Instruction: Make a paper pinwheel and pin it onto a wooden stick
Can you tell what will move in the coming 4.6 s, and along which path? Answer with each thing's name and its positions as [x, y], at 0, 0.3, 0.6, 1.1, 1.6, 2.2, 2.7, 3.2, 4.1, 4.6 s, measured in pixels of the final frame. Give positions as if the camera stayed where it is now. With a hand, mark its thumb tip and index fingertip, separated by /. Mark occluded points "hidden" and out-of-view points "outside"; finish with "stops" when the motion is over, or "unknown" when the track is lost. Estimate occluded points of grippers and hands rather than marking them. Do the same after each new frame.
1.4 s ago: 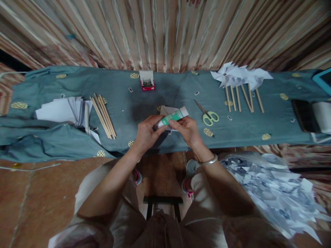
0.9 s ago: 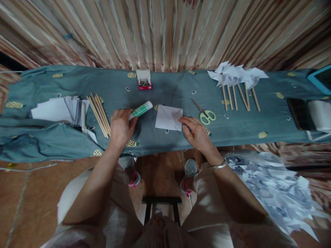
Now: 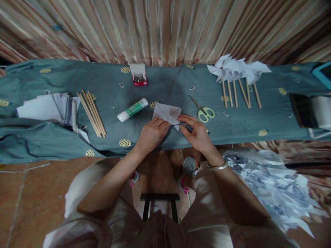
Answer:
white pinwheel paper: [167, 116] [169, 123] [169, 123] [168, 123] [167, 123] [167, 124] [168, 123] [167, 122] [164, 121] [168, 123]
left hand: [169, 128]/[168, 127] [170, 137]/[171, 136] [169, 137]/[173, 133] [169, 137]/[173, 134] [168, 137]/[172, 135] [168, 137]/[172, 134] [167, 137]/[171, 134] [163, 132]/[167, 130] [168, 133]/[167, 132] [166, 138]/[166, 136]
right hand: [180, 126]/[175, 121] [174, 133]/[173, 132] [174, 130]/[174, 132] [173, 128]/[173, 130] [174, 129]/[173, 129] [173, 129]/[169, 130] [172, 132]/[165, 130] [184, 126]/[177, 115] [181, 130]/[175, 123] [176, 130]/[173, 131]

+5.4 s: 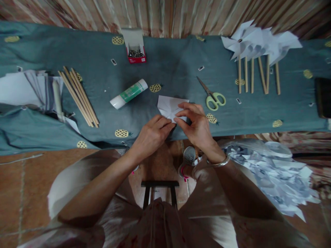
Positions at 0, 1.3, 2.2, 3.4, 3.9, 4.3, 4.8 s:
right hand: [176, 118]/[175, 119] [177, 122]/[170, 117] [178, 122]/[168, 115] [186, 120]/[178, 112] [187, 120]/[180, 112] [183, 123]/[178, 118] [180, 122]/[179, 123]

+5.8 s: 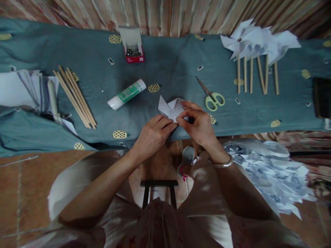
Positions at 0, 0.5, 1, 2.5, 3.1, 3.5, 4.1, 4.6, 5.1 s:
left hand: [173, 130]/[176, 126] [173, 132]/[178, 128] [174, 129]/[176, 126] [173, 128]/[175, 126] [172, 128]/[176, 125] [167, 124]/[170, 121] [174, 131]/[173, 128] [170, 130]/[171, 127] [171, 132]/[172, 130]
right hand: [179, 119]/[177, 121] [179, 120]/[179, 121] [179, 118]/[179, 122] [177, 122]/[169, 119] [191, 114]/[183, 101] [189, 108]/[185, 100] [188, 115]/[186, 108] [193, 124]/[183, 119] [185, 125]/[183, 123]

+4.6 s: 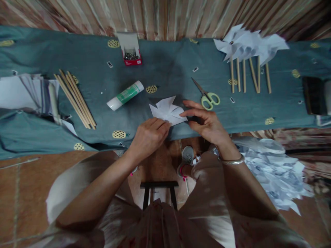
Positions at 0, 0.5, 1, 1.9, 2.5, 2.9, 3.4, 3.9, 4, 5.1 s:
left hand: [167, 129]/[168, 126] [168, 131]/[170, 129] [173, 135]/[178, 132] [173, 134]/[175, 131] [172, 133]/[174, 130] [172, 133]/[174, 131] [172, 133]/[174, 130] [172, 133]/[174, 131] [172, 134]/[173, 132] [163, 124]/[167, 121]
right hand: [189, 123]/[180, 118] [182, 124]/[180, 122] [174, 123]/[173, 122] [179, 120]/[177, 122] [176, 120]/[173, 123] [177, 120]/[174, 122] [176, 120]/[170, 118] [176, 125]/[166, 121] [175, 124]/[165, 122] [177, 103]/[172, 99]

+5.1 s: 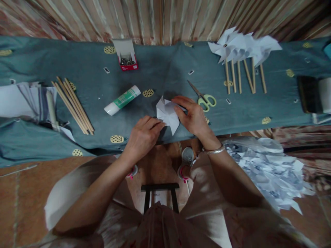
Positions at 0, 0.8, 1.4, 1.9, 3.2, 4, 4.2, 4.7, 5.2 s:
white pinwheel paper: [168, 115] [162, 116] stops
left hand: [160, 128]/[165, 124] [158, 128]/[166, 124] [159, 129]/[166, 126] [159, 130]/[166, 126] [163, 130]/[167, 126] [162, 129]/[167, 125] [161, 130]/[167, 125] [158, 129]/[166, 125] [151, 119]/[155, 107]
right hand: [174, 107]/[169, 102] [171, 108]/[168, 106] [170, 115]/[165, 116] [169, 116]/[165, 118] [162, 113]/[178, 91] [162, 116]/[175, 92] [162, 115]/[175, 92] [161, 115]/[173, 92] [169, 109]/[175, 94]

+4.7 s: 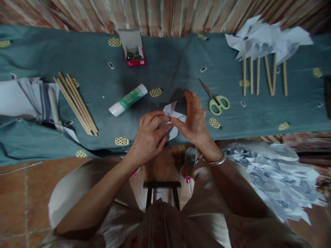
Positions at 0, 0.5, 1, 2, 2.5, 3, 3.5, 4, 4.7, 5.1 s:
white pinwheel paper: [171, 120] [169, 121] [169, 121] [169, 120] [168, 122] [167, 126] [170, 128] [171, 130] stops
left hand: [165, 132]/[174, 128] [158, 121]/[163, 108] [158, 123]/[161, 114] [172, 128]/[169, 127] [169, 126]/[167, 124] [170, 126]/[166, 126] [174, 128]/[167, 127] [173, 131]/[169, 131] stops
right hand: [168, 116]/[183, 91] [179, 111]/[185, 94] [179, 115]/[175, 112] [190, 116]/[192, 111] [192, 116]/[184, 117] [179, 132]/[178, 126] [181, 133]/[181, 138] [177, 137]/[183, 144] [175, 136]/[182, 140] [174, 138]/[184, 144]

